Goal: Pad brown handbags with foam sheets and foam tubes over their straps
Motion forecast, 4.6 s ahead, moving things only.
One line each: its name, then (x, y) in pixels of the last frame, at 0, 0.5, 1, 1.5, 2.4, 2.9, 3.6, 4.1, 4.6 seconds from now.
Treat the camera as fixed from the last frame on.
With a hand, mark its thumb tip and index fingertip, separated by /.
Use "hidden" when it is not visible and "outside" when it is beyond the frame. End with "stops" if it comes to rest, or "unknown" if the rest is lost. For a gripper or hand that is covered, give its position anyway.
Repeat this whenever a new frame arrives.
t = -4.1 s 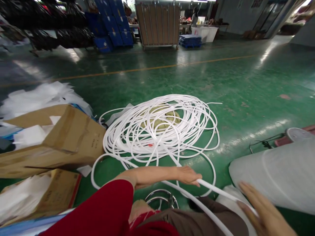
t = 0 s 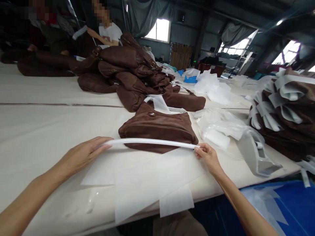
long white foam tube: (150, 142) (163, 142) (161, 142) (152, 139) (69, 173) hidden hidden hidden hidden
white foam sheet: (155, 184) (155, 184) (155, 184) (155, 184) (155, 184) (155, 184) (155, 184) (164, 183) (164, 162)
left hand: (109, 144)/(110, 142) (114, 142)/(117, 141) (116, 142)/(117, 143) (122, 138)/(117, 140) (73, 181)/(76, 174) unknown
right hand: (195, 147)/(197, 148) (193, 150)/(197, 149) (192, 151)/(197, 149) (194, 147)/(197, 148) (98, 169)/(100, 163) unknown

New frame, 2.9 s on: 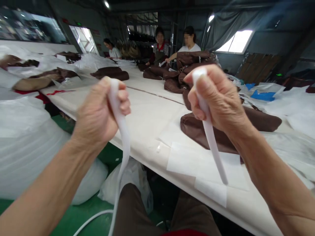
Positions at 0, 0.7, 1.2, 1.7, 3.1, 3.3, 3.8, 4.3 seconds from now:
long white foam tube: (125, 141) (135, 104) (114, 130) hidden outside (112, 233) outside (105, 225)
bunch of short white foam tubes: (209, 131) (144, 134) (122, 154) hidden (144, 150) (155, 134) (170, 118) (180, 131)
white foam sheet: (204, 165) (204, 165) (204, 163) (209, 149) (195, 169) stops
left hand: (113, 80)/(125, 90) (155, 120)/(155, 116) (130, 139)/(129, 135) unknown
right hand: (190, 83)/(183, 87) (176, 107)/(168, 96) (194, 168)/(192, 165) (194, 151)/(193, 148) (138, 135)/(140, 136) (149, 126)/(151, 129) (156, 120)/(159, 128) (169, 129)/(168, 133)

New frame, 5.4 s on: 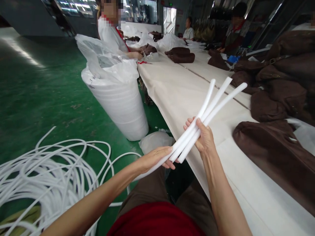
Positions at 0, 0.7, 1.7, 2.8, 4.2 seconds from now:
long white foam tube: (160, 162) (140, 153) (159, 77) hidden (179, 39)
bunch of short white foam tubes: (204, 119) (240, 143) (184, 83) (309, 49) (203, 63)
left hand: (175, 148)/(179, 159) (146, 121)/(143, 126) (187, 35)/(190, 50) unknown
right hand: (196, 118)/(194, 119) (232, 134)/(227, 131) (181, 67)/(178, 76) (272, 37)/(263, 49) (199, 50)/(191, 51)

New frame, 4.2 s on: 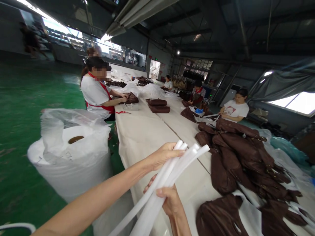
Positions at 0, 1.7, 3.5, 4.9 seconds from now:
long white foam tube: (140, 203) hidden (186, 186) (126, 211)
bunch of short white foam tubes: (165, 187) outside outside outside
bunch of short white foam tubes: hidden hidden outside (171, 164)
right hand: (159, 194)/(155, 178) outside outside (176, 147)/(173, 150)

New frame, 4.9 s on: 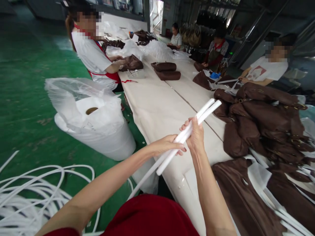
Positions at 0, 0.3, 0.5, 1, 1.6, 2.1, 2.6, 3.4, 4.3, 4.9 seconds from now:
long white foam tube: (150, 172) (151, 180) (149, 182) (140, 179) (131, 172) (129, 182) (128, 196) hidden (129, 187) (128, 190)
bunch of short white foam tubes: (190, 134) (202, 131) (208, 130) (199, 145) (156, 159) (153, 156) (189, 133) (215, 147) (168, 149) (193, 135)
left hand: (186, 142)/(184, 139) (187, 150)/(184, 154) (179, 156)/(177, 163) (149, 139)/(146, 145) (152, 109)/(157, 113) (157, 109)/(163, 110) (158, 163)/(162, 168) unknown
right hand: (195, 117)/(191, 120) (201, 122)/(196, 128) (211, 120)/(204, 126) (209, 136)/(205, 139) (153, 145)/(149, 143) (152, 146)/(150, 145) (188, 123)/(187, 125) (205, 142)/(204, 140) (163, 145)/(163, 142) (190, 124)/(191, 123)

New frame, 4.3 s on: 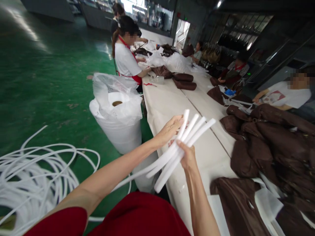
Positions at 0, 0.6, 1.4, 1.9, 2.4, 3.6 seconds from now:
long white foam tube: (145, 170) (140, 176) (155, 152) (154, 161) (142, 171) hidden
bunch of short white foam tubes: (181, 147) (204, 142) (178, 153) (178, 152) (197, 148) (196, 149)
left hand: (182, 124)/(185, 125) (167, 160)/(165, 166) (185, 111)/(184, 117) (189, 115)/(188, 119) (172, 158)/(172, 163) unknown
right hand: (178, 143)/(177, 141) (203, 131)/(203, 131) (173, 149)/(171, 144) (172, 145)/(174, 138) (201, 138)/(200, 135) (199, 142)/(199, 134)

